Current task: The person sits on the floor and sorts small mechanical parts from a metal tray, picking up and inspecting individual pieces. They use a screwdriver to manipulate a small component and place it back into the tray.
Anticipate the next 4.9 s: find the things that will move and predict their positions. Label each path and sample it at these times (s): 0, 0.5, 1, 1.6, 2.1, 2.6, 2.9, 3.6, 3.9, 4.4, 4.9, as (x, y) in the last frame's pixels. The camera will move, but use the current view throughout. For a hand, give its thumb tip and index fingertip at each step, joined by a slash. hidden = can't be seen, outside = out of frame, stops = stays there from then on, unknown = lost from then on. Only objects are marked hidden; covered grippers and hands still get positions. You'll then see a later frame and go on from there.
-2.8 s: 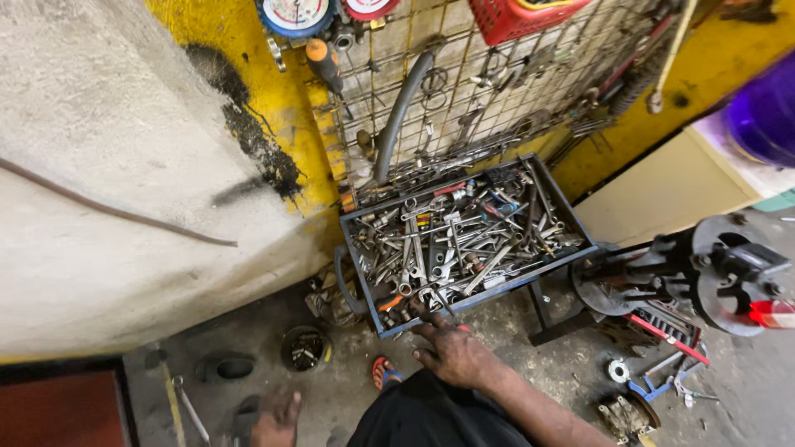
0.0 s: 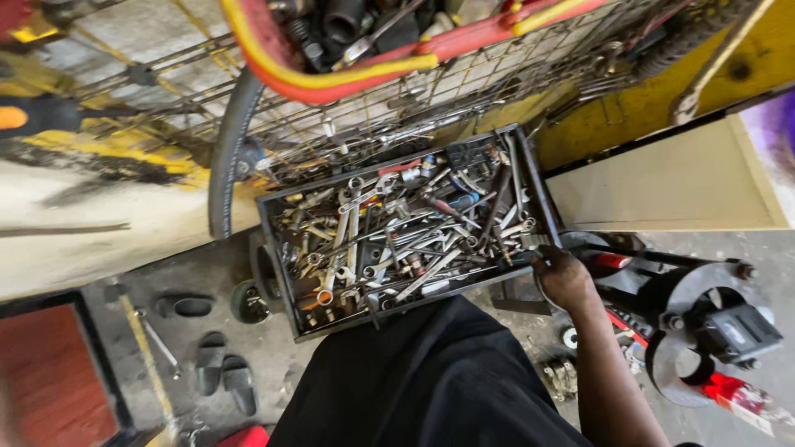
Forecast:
right hand: (534, 258)/(541, 247) (514, 253)/(521, 238) (479, 271)/(483, 254) (632, 155)/(645, 85) (450, 101)/(430, 39) (502, 37)/outside (453, 97)/(412, 56) (397, 157)/(376, 114) (472, 2)/outside (565, 5)/outside (443, 283)/(443, 269)

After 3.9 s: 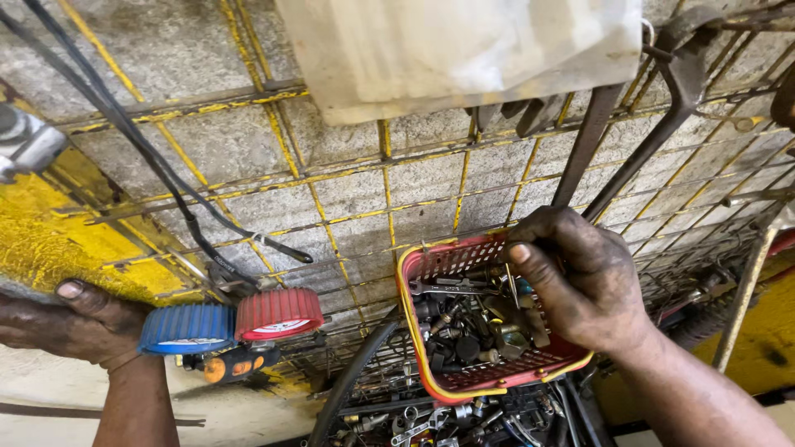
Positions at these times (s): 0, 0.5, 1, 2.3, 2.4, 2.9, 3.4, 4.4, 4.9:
left hand: (72, 290)/outside (75, 297)/(3, 304) (156, 255)/(105, 246) outside outside outside outside outside outside
right hand: (508, 256)/(507, 250) (561, 249)/(559, 244) outside/(501, 440) outside outside outside outside outside outside

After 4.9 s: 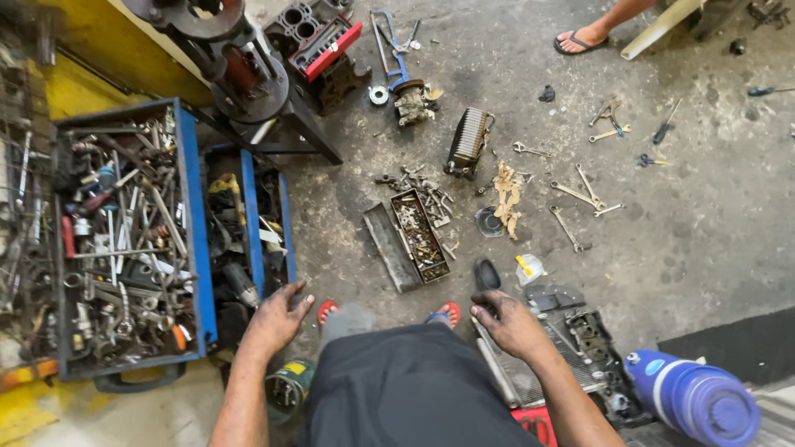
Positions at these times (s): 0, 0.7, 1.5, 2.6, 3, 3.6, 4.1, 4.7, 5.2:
left hand: (310, 297)/(299, 281) (409, 241)/(403, 232) (410, 185)/(402, 168) (401, 212)/(392, 195) stops
right hand: (473, 309)/(474, 299) (456, 280)/(458, 279) (428, 259)/(430, 246) (456, 201)/(459, 203) (455, 211)/(460, 214) (459, 208)/(455, 211) (451, 209)/(451, 208) (447, 213)/(449, 207) (460, 208)/(466, 206)

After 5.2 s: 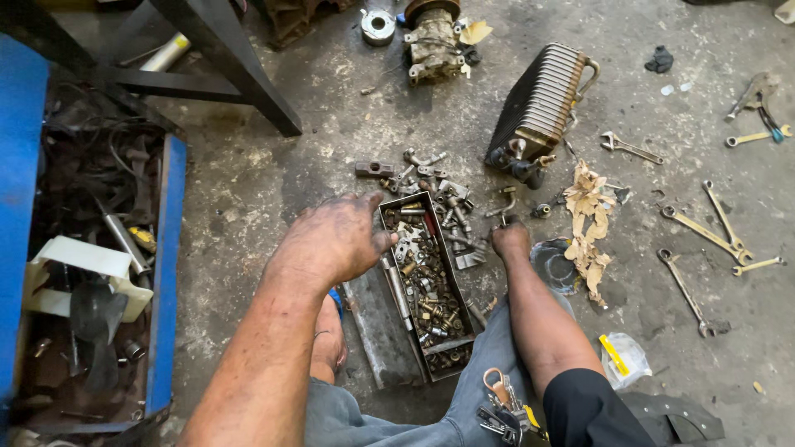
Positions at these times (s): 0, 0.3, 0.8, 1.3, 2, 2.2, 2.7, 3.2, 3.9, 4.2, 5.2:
small red-handled screwdriver: (431, 225) (431, 225) (431, 225) (431, 225) (431, 225) hidden hidden hidden (434, 239) (448, 239) (523, 215)
small brass valve fitting: hidden hidden hidden hidden hidden hidden hidden hidden hidden (419, 222) (468, 220)
curved metal hose fitting: (503, 222) hidden hidden hidden (499, 245) stops
left hand: (392, 240)/(375, 196) (384, 241)/(365, 198) (384, 239)/(361, 199) (382, 241)/(356, 216) (382, 247)/(358, 220) (376, 247)/(355, 211) (384, 246)/(363, 209) (384, 242)/(370, 207) (396, 255)/(390, 212) (422, 241)/(427, 200) (476, 244)/(466, 223)
right hand: (493, 224)/(501, 221) (468, 225)/(475, 214) (465, 227)/(471, 217) (450, 228)/(456, 220) (410, 246)/(411, 240) (415, 236)/(420, 223) (413, 252)/(415, 246) (414, 243)/(414, 246) (419, 225)/(416, 228) (431, 217)/(421, 217) (550, 200)/(562, 189)

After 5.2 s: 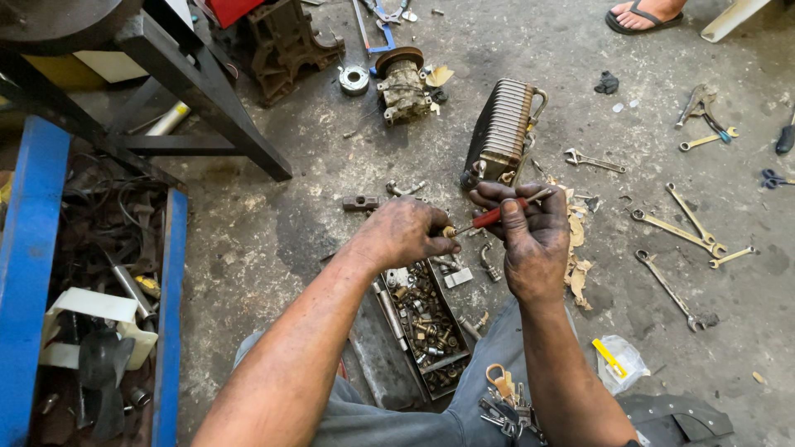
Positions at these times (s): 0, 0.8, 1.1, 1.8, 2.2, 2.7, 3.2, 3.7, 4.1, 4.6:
small red-handled screwdriver: (489, 217) (491, 216) (482, 219) (491, 222) (493, 212) (488, 215) (488, 219) (496, 213) (503, 215) (506, 217)
small brass valve fitting: (447, 231) (450, 227) (446, 224) (452, 223) (450, 224) (449, 224) (446, 221) (454, 221) (458, 222) (460, 221)
left hand: (456, 251)/(447, 235) (460, 244)/(446, 232) (454, 239)/(438, 232) (459, 236)/(447, 228) (459, 238)/(447, 227) (454, 236)/(437, 232) (451, 236)/(437, 230) (460, 235)/(447, 227) (468, 234)/(452, 225) (470, 235)/(455, 225)
right hand: (509, 201)/(518, 191) (502, 206)/(519, 196) (489, 222)/(503, 199) (488, 219)/(500, 194) (495, 216)/(508, 183) (493, 217)/(501, 190) (492, 217)/(499, 192) (501, 218)/(517, 183) (509, 219)/(525, 182) (514, 218)/(524, 191)

